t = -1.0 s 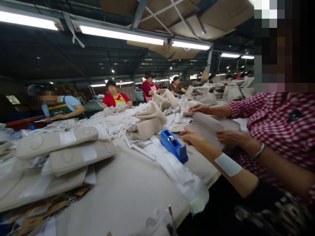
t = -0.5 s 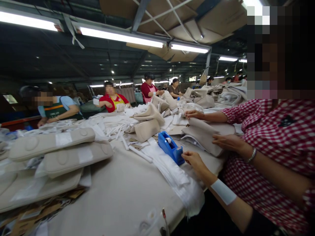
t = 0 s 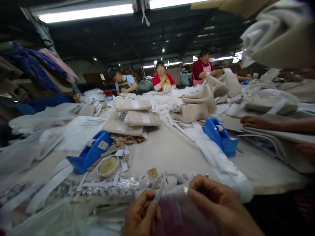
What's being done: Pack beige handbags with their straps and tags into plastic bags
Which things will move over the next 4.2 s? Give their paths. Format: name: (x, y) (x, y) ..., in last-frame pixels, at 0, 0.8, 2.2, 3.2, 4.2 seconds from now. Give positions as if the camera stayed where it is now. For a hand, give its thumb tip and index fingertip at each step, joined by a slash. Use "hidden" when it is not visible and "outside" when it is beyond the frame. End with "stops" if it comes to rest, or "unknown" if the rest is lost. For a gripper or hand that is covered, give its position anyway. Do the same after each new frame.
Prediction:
translucent plastic wrapping strip: (165, 197) (158, 200) (151, 197) (152, 201) (147, 200)
left hand: (162, 198)/(162, 202) (154, 203)/(160, 203) (152, 199)/(151, 180) (156, 202)/(157, 200) (150, 194)/(154, 194)
right hand: (190, 187)/(196, 196) (163, 202)/(161, 207) (151, 196)/(149, 197) (159, 210)/(150, 199) (157, 197)/(147, 193)

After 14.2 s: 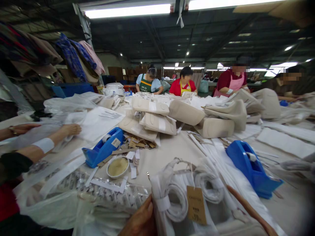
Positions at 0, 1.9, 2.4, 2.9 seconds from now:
beige handbag with coiled straps and tag: (197, 213) (176, 179) (174, 174) (179, 178)
translucent plastic wrapping strip: hidden (177, 179) (179, 171) (179, 176)
left hand: (153, 200)/(163, 188) (157, 186)/(154, 173) (160, 188)/(154, 167) (155, 177)/(153, 159)

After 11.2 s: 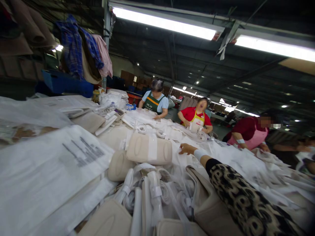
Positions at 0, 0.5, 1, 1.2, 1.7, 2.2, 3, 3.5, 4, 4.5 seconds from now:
beige handbag with coiled straps and tag: (180, 230) outside hidden hidden hidden hidden hidden hidden hidden hidden
white foam sheet: (177, 152) (187, 146) (275, 177) hidden hidden hidden hidden hidden hidden hidden
right hand: (178, 149)/(179, 148) (189, 130)/(190, 129) outside unknown

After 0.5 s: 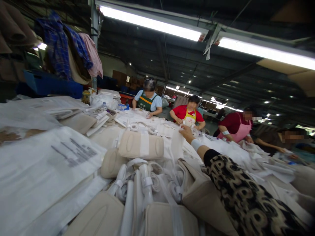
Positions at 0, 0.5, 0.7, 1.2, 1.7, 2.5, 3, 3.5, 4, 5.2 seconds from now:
white foam sheet: (177, 141) (237, 156) outside hidden hidden hidden hidden hidden hidden hidden
right hand: (178, 126)/(180, 125) (301, 149)/(310, 141) unknown

